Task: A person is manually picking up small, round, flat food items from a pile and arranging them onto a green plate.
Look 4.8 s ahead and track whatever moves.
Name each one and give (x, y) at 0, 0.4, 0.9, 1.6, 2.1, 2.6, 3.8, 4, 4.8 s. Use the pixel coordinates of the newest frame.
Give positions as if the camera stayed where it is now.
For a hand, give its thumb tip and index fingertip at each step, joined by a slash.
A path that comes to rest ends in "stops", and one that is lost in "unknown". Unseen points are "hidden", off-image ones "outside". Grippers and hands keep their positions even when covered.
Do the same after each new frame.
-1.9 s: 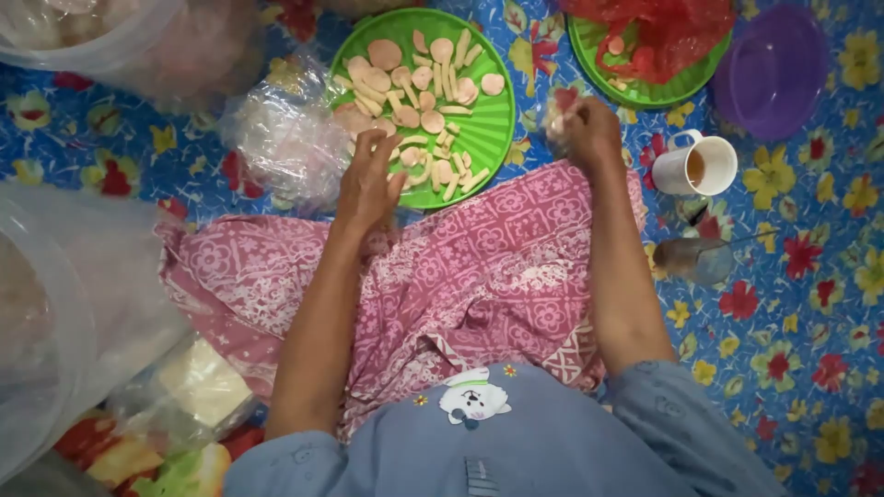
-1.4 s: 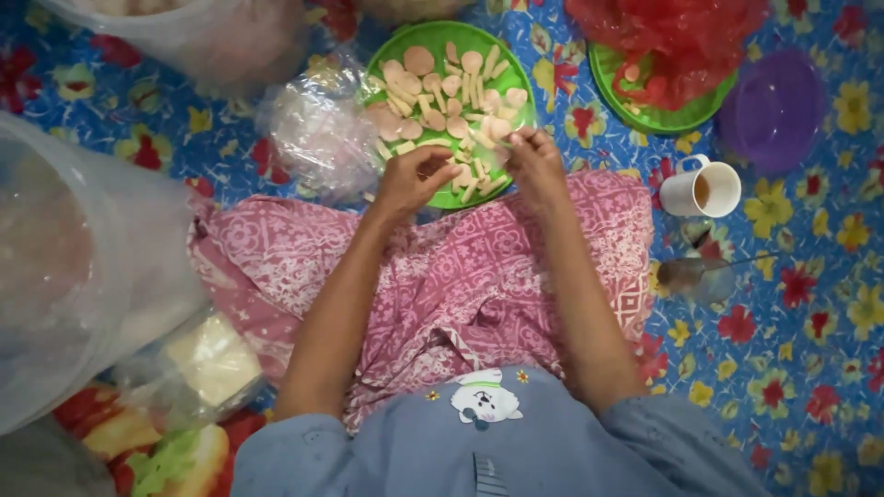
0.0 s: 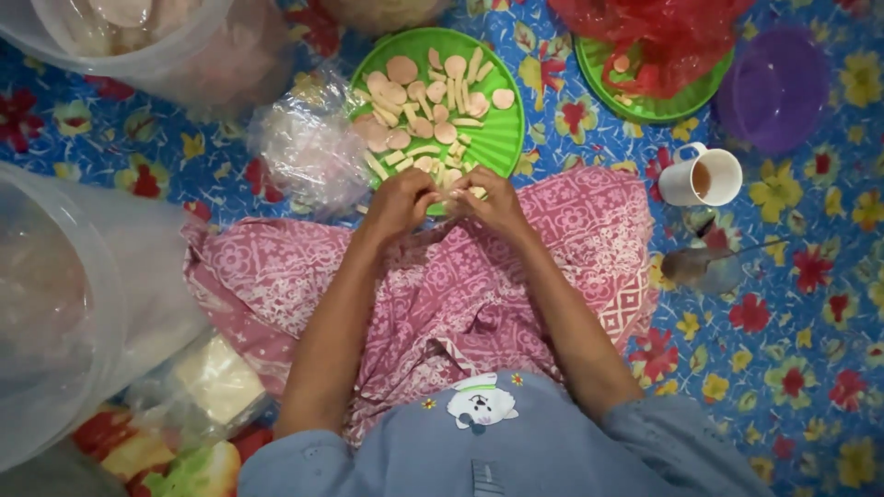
small clear plastic bag: (447, 191) (444, 189) (242, 44) (206, 80) (412, 188) (426, 182) (436, 166) (444, 168) (453, 183)
left hand: (436, 200)/(433, 197) (439, 194)/(430, 196) (226, 17)/(229, 34) (192, 73)/(206, 77) (408, 212)/(412, 196) (413, 203)/(418, 172) (423, 155)/(407, 145) (424, 163)/(410, 146) (459, 199)/(454, 190)
right hand: (455, 196)/(455, 192) (456, 189)/(459, 190) (472, 183)/(469, 166) (467, 180)/(468, 165) (465, 178)/(466, 164) (462, 185)/(463, 169) (463, 180)/(461, 179) (468, 176)/(466, 176) (455, 198)/(460, 195)

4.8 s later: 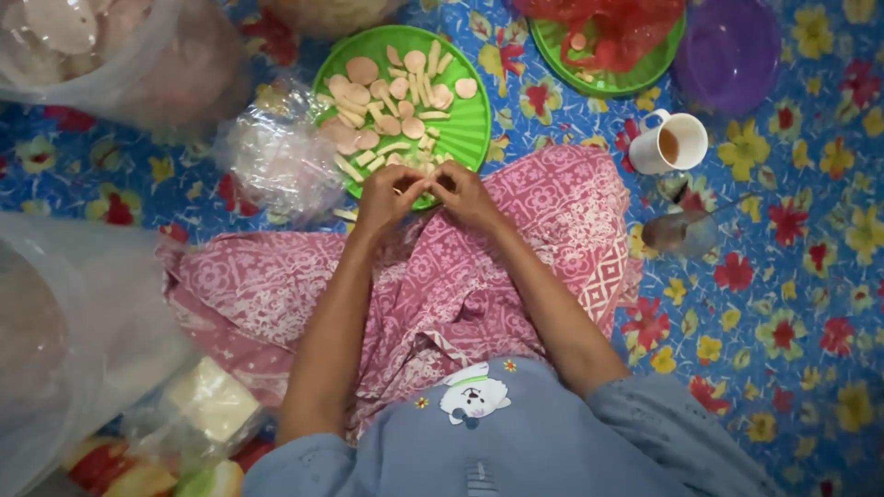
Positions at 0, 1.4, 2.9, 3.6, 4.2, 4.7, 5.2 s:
small clear plastic bag: (423, 173) (416, 171) (404, 143) (413, 158) (419, 164) stops
round pink cracker: hidden hidden (440, 112) (442, 149) (440, 150) (436, 152) (428, 157)
left hand: (430, 187)/(424, 180) (406, 174)/(410, 160) (402, 155)/(392, 137) (403, 163)/(396, 141) (409, 171)/(403, 150) (412, 169)/(405, 149) (416, 169)/(414, 148)
right hand: (427, 187)/(431, 184) (436, 187)/(429, 185) (443, 106)/(443, 95) (449, 154)/(453, 136) (446, 157)/(449, 137) (442, 157)/(445, 137) (434, 161)/(437, 143)

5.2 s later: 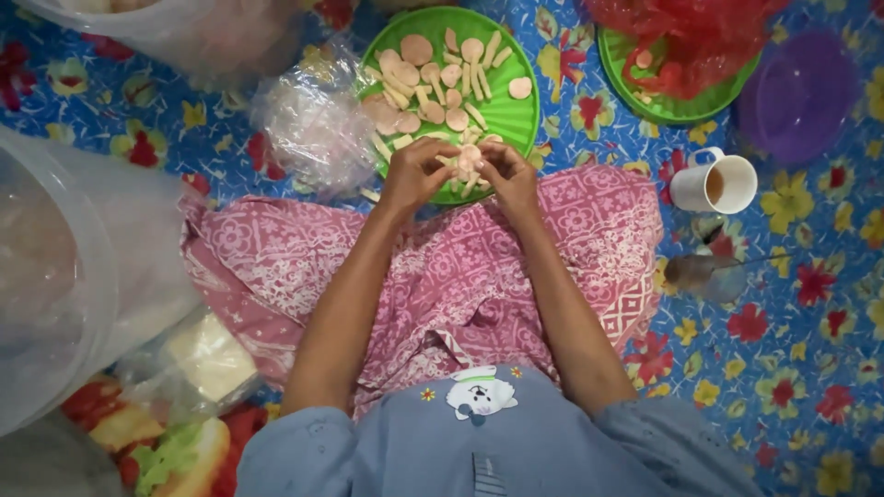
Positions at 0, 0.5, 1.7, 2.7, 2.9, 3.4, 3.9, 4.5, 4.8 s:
small clear plastic bag: (464, 166) (462, 165) (441, 154) (460, 160) (464, 160) (459, 163) (459, 159) (459, 165) (459, 168)
round pink cracker: (470, 157) (458, 158) (424, 154) (438, 157) (439, 158) hidden hidden hidden hidden
round pink cracker: hidden hidden (496, 145) (474, 152) (475, 153) (469, 156) stops
left hand: (458, 171)/(461, 149) (465, 174)/(468, 148) (435, 164)/(435, 133) (452, 172)/(452, 139) (453, 170)/(455, 137) (451, 171)/(456, 139) (448, 168)/(453, 135) (453, 173)/(455, 141) (450, 179)/(455, 148)
right hand: (476, 163)/(482, 145) (465, 172)/(471, 148) (501, 155)/(504, 129) (483, 153)/(487, 144) (485, 154)/(489, 146) (479, 160)/(481, 151) stops

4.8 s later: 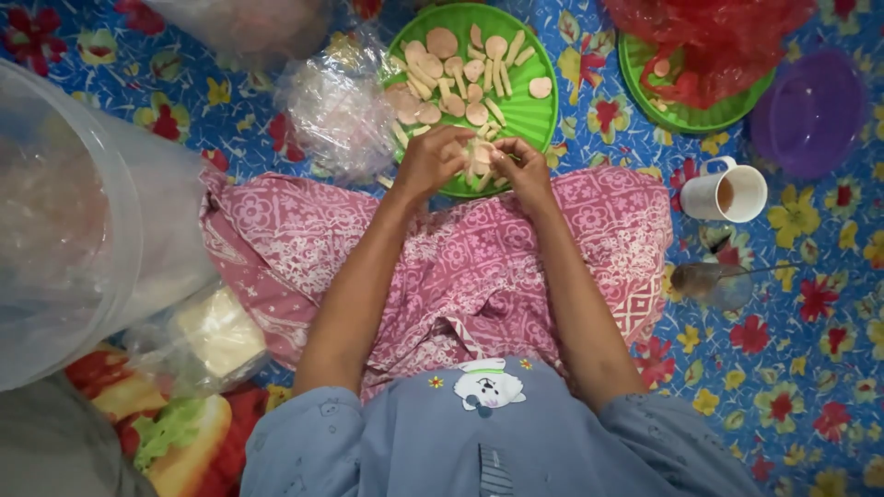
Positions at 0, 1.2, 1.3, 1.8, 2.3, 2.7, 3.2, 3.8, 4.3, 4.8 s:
small clear plastic bag: (477, 157) (473, 161) (475, 160) (469, 162) (469, 165) (465, 170) (470, 171) (468, 166) (468, 165) (596, 91)
round pink cracker: hidden (465, 159) (468, 162) (463, 170) (459, 174) (458, 180) (463, 178) (458, 175) (460, 174) (582, 90)
round pink cracker: (482, 153) (482, 156) (484, 157) (477, 161) (473, 164) (472, 167) (474, 170) (471, 164) (471, 164) (603, 93)
left hand: (467, 167)/(475, 135) (484, 169)/(483, 116) (477, 158)/(476, 110) (470, 151)/(470, 112) (474, 154)/(472, 121) (471, 151)/(471, 146) (472, 160)/(469, 156) (469, 147)/(468, 151) (462, 132)/(467, 145) (458, 124)/(460, 114)
right hand: (495, 154)/(496, 146) (482, 159)/(488, 140) (486, 154)/(493, 136) (475, 164)/(483, 141) (479, 164)/(481, 155) (474, 169)/(484, 148) (478, 168)/(481, 165) (481, 160)/(483, 161) (483, 158)/(488, 159) (614, 115)/(620, 107)

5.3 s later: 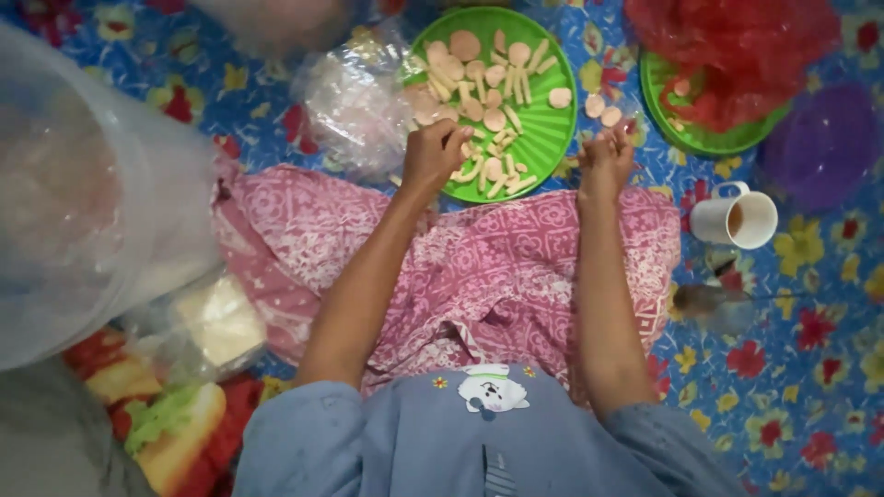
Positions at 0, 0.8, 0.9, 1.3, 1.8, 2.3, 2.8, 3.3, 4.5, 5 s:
small clear plastic bag: hidden hidden hidden (365, 82) (456, 112) (476, 135) (498, 158) (495, 164) (504, 145) (502, 148)
left hand: (471, 131)/(467, 146) (355, 116)/(352, 86) (356, 110)/(352, 86) (365, 82)/(362, 78) (445, 85)/(445, 85) (467, 95)/(466, 93) (382, 88)/(352, 44) (491, 172)/(497, 148) (495, 146)/(493, 142) (512, 156)/(505, 155)
right hand: (600, 133)/(623, 128) (576, 142)/(581, 128) (575, 140)/(578, 129) (568, 147)/(575, 132) (535, 148)/(528, 131) (500, 161)/(504, 146) (512, 150)/(510, 141) (498, 174)/(496, 165) (514, 156)/(516, 158) (499, 167)/(507, 160)

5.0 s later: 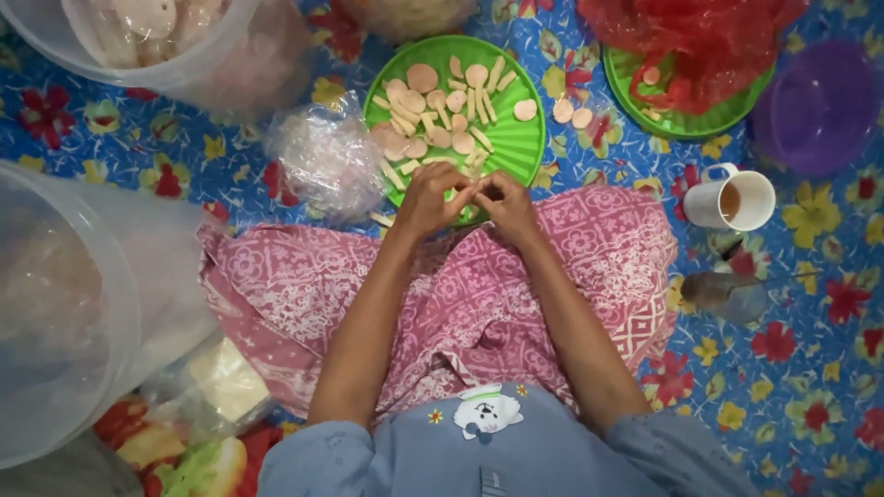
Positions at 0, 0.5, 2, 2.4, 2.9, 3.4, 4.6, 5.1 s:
small clear plastic bag: (468, 182) (474, 179) (469, 184) (436, 144) (322, 81) (364, 109) (418, 159) (429, 164)
left hand: (477, 191)/(470, 191) (468, 172)/(460, 178) (463, 207)/(459, 177) (424, 168)/(415, 149) (324, 105)/(312, 89) (359, 122)/(352, 107) (404, 180)/(401, 165) (416, 189)/(407, 167)
right hand: (471, 198)/(478, 191) (482, 180)/(492, 179) (488, 205)/(473, 195) (456, 168)/(440, 148) (428, 117)/(421, 105) (422, 127)/(417, 115) (466, 181)/(460, 164) (471, 174)/(460, 166)

